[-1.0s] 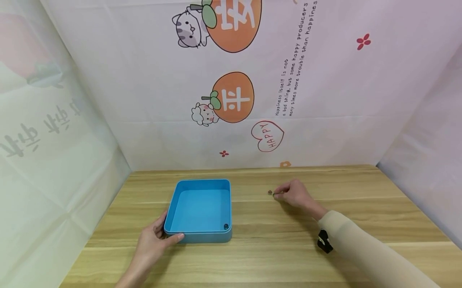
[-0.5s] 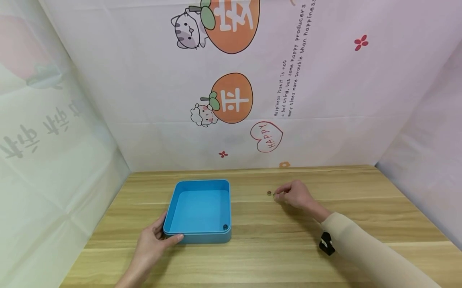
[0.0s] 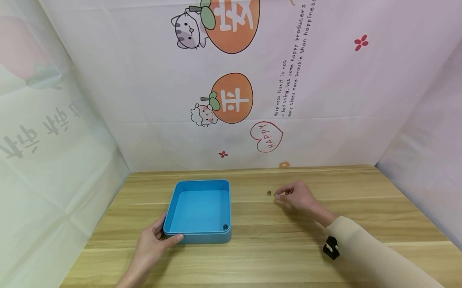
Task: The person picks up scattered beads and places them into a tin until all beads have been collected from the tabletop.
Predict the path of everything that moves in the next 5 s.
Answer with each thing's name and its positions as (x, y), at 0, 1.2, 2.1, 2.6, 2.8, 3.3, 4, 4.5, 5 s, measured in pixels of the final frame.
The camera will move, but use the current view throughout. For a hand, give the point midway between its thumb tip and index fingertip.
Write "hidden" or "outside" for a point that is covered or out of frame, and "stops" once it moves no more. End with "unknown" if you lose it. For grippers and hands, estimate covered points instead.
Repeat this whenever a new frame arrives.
clear green glass bead: (276, 194) (266, 193) (249, 191) (241, 189) (237, 189) (224, 188) (208, 191) (198, 195) (194, 197)
right hand: (281, 196) (272, 194) (255, 192) (247, 191) (242, 190) (228, 190) (213, 192) (204, 195) (199, 197)

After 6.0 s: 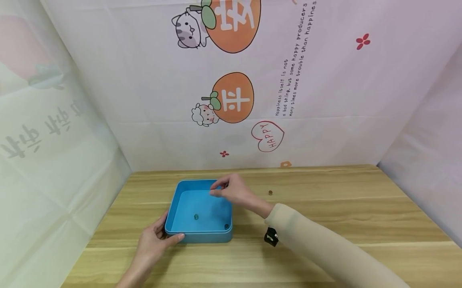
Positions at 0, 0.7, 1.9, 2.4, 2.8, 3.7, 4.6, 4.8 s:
right hand: (215, 192) (238, 190) (277, 192) (279, 193) (278, 193) (275, 193) stops

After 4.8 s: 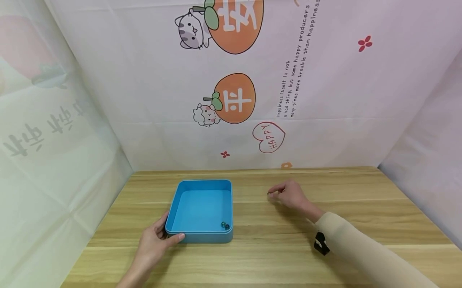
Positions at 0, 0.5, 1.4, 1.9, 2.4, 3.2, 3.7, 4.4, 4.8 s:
brown glass bead: (269, 194) (265, 196) (259, 195) (252, 193) (245, 191) (227, 190) (214, 194) (203, 195) (199, 196)
right hand: (273, 195) (270, 196) (264, 195) (257, 194) (250, 193) (231, 192) (220, 195) (208, 196) (203, 197)

